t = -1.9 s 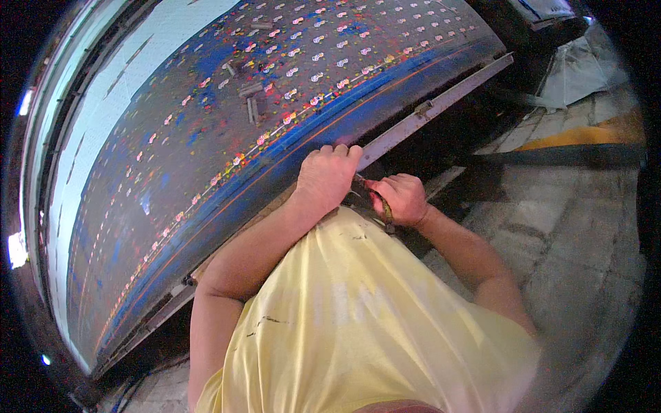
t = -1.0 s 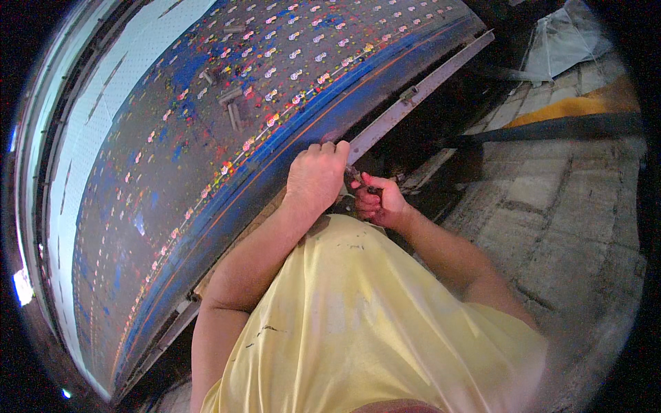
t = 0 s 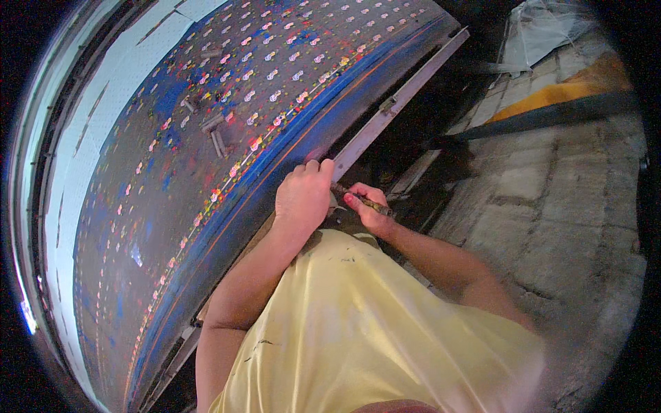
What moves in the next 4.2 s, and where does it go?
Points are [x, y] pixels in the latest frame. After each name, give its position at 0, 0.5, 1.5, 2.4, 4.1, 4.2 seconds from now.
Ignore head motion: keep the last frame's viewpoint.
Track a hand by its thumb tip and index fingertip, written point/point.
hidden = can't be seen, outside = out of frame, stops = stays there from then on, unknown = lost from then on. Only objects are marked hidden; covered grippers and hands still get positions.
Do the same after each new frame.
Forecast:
T-handle socket wrench: [367, 202] [372, 195] [375, 212] [391, 181] [407, 147] [411, 145]
wooden plank: [246, 253] [246, 253] [246, 253] [246, 253] [274, 241] [275, 239]
left hand: [319, 181]/[321, 174] [323, 185]/[328, 166] [331, 184]/[331, 180] [316, 198]/[311, 167] [300, 233]/[287, 208] [300, 233]/[288, 208]
right hand: [343, 196]/[345, 199] [354, 193]/[354, 196] [355, 209]/[358, 206] [371, 178]/[375, 191] [392, 141]/[395, 129] [396, 139]/[397, 129]

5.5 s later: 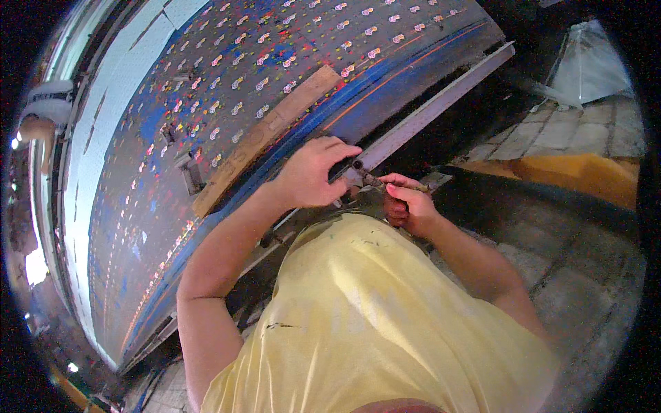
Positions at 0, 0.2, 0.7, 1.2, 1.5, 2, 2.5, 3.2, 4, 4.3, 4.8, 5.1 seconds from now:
T-handle socket wrench: [393, 186] [394, 189] [399, 191] [396, 201] [410, 182] [391, 145] [470, 80] [459, 106] [450, 114] [448, 116] [444, 129] [449, 130]
wooden plank: [263, 134] [263, 134] [263, 134] [263, 134] [263, 134] [263, 134] [347, 125] [354, 160] [356, 155] [273, 226] stops
metal rail clamp: [355, 168] [357, 166] [362, 165] [362, 168] [359, 155] [357, 145] [453, 62] [446, 94] [442, 96] [441, 96] [443, 103] [442, 104]
left hand: [345, 178]/[356, 145] [360, 183]/[365, 151] [364, 174]/[366, 155] [365, 176]/[365, 157] [363, 161]/[365, 144] [333, 155]/[326, 121] [353, 139]/[336, 112] [358, 175]/[346, 149] [387, 157]/[377, 117] [428, 115]/[432, 76] [430, 114]/[438, 93] [427, 113]/[433, 93]
right hand: [386, 184]/[376, 179] [389, 184]/[380, 179] [387, 184]/[381, 178] [388, 188]/[385, 175] [390, 167]/[388, 145] [364, 145]/[366, 127] [450, 71]/[453, 59] [441, 102]/[443, 87] [435, 108]/[436, 91] [437, 108]/[439, 93] [431, 118]/[436, 108] [436, 119]/[441, 105]

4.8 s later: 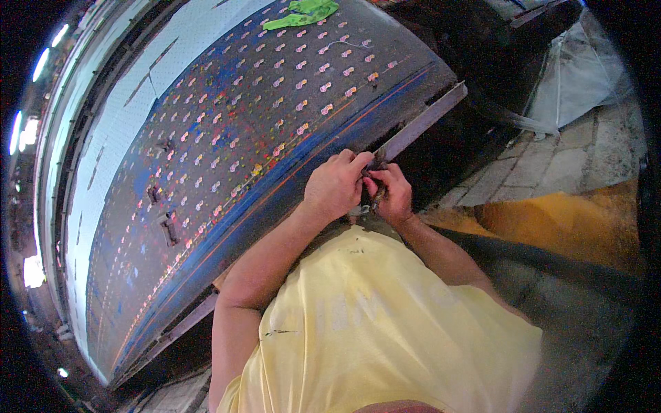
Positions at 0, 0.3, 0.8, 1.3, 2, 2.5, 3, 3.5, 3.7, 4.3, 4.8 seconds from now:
T-handle socket wrench: [379, 191] [384, 192] [392, 205] [388, 207] [397, 201] [391, 197] [391, 205] [393, 206] [387, 203] [396, 200] [407, 202]
left hand: [360, 180]/[366, 159] [358, 179]/[363, 158] [360, 168]/[360, 163] [361, 170]/[362, 163] [361, 177]/[362, 162] [353, 172]/[367, 160] [359, 174]/[366, 167] [363, 178]/[368, 169] [361, 177]/[365, 169] [360, 173]/[365, 167] [370, 182]/[370, 172]
right hand: [366, 181]/[370, 171] [372, 182]/[375, 168] [387, 197]/[381, 186] [384, 192]/[382, 186] [384, 194]/[384, 190] [389, 197]/[386, 184] [379, 201]/[384, 194] [390, 197]/[389, 207] [388, 192]/[384, 203] [385, 197]/[386, 191] [391, 195]/[391, 209]

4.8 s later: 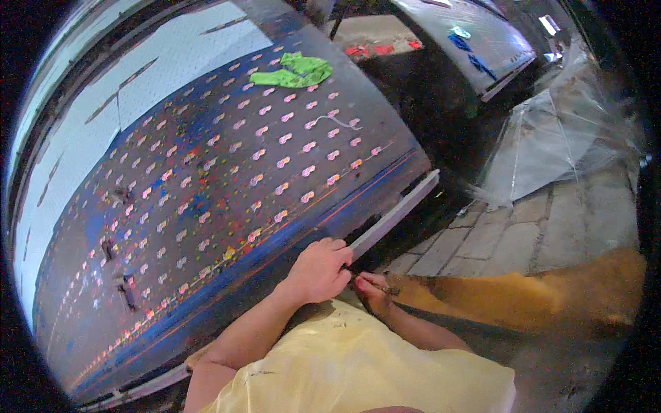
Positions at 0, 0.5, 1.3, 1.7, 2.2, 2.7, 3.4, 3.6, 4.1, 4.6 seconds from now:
T-handle socket wrench: [372, 284] [383, 255] [389, 230] [331, 275] [354, 263] [340, 270] [324, 280] [330, 276] [383, 218] [450, 158]
wooden plank: [196, 358] [196, 358] [319, 322] [226, 265] [264, 214] [245, 210] [239, 184] [244, 180] [288, 139] [420, 95]
bunch of metal clamps: [126, 293] [126, 293] [126, 293] [126, 293] [123, 286] [110, 257] [119, 183] [122, 186] [151, 219] [230, 252]
left hand: [344, 273]/[345, 263] [335, 273]/[330, 248] [357, 301]/[322, 269] [152, 274]/[138, 227] [131, 294]/[118, 283] [120, 254]/[117, 259] [133, 180]/[117, 174] [132, 186]/[118, 179] [138, 198]/[144, 199] [183, 245]/[204, 230]
right hand: [357, 277]/[356, 289] [387, 247]/[379, 250] [364, 216]/[361, 198] [307, 297]/[297, 272] [324, 274]/[324, 247] [313, 279]/[312, 252] [286, 284]/[294, 261] [293, 281]/[300, 260] [348, 224]/[357, 198] [431, 145]/[433, 140]

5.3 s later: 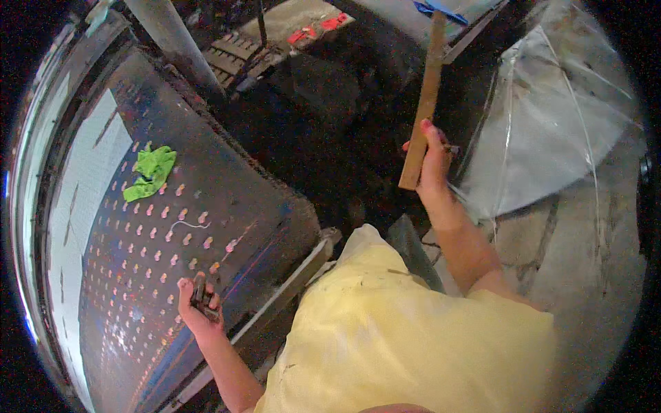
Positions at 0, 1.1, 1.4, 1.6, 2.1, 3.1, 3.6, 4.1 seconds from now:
T-handle socket wrench: [447, 149] [512, 102] [516, 97] [511, 85] [510, 52] [475, 8] outside outside
wooden plank: [427, 101] [500, 69] [507, 66] [501, 58] [497, 26] outside outside outside
bunch of metal clamps: [203, 298] [244, 204] [290, 130] [318, 97] [360, 50] [427, 24] outside hidden
left hand: [188, 282]/[189, 280] [221, 201]/[224, 199] [261, 132]/[262, 132] [289, 100]/[290, 101] [338, 55]/[335, 57] [415, 35]/[408, 33] [390, 8]/[381, 4] outside
right hand: [426, 121]/[417, 129] [498, 78]/[491, 83] [506, 74]/[499, 78] [501, 63]/[493, 66] [495, 34]/[492, 39] [463, 3]/[463, 2] outside outside

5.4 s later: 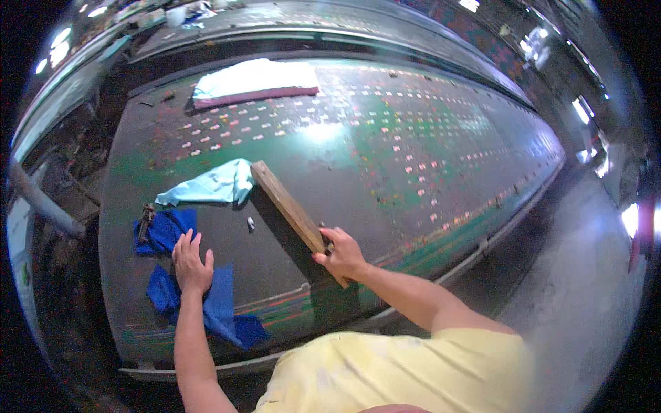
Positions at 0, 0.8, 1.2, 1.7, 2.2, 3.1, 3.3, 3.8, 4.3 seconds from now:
T-handle socket wrench: [327, 245] [426, 236] [424, 238] [421, 235] [465, 239] [472, 208] [486, 204] [508, 203] [526, 209]
wooden plank: [296, 219] [398, 202] [397, 202] [396, 204] [427, 197] [449, 189] [449, 189] [448, 183] [491, 220]
metal rail clamp: hidden [496, 198] [496, 198] [496, 198] [496, 198] [496, 198] [500, 197] [510, 195] [527, 199]
left hand: [208, 253]/[197, 234] [189, 260]/[179, 238] [184, 263]/[174, 242] [199, 259]/[190, 241] [353, 210]/[348, 192] [349, 219]/[343, 202] [385, 200]/[377, 189] [452, 173]/[437, 161] [497, 225]/[495, 208]
right hand: [314, 256]/[320, 229] [416, 234]/[425, 213] [414, 238]/[423, 218] [410, 235]/[419, 217] [455, 240]/[457, 217] [470, 200]/[470, 195] [486, 199]/[488, 194] [502, 201]/[504, 196] [519, 203]/[521, 197]

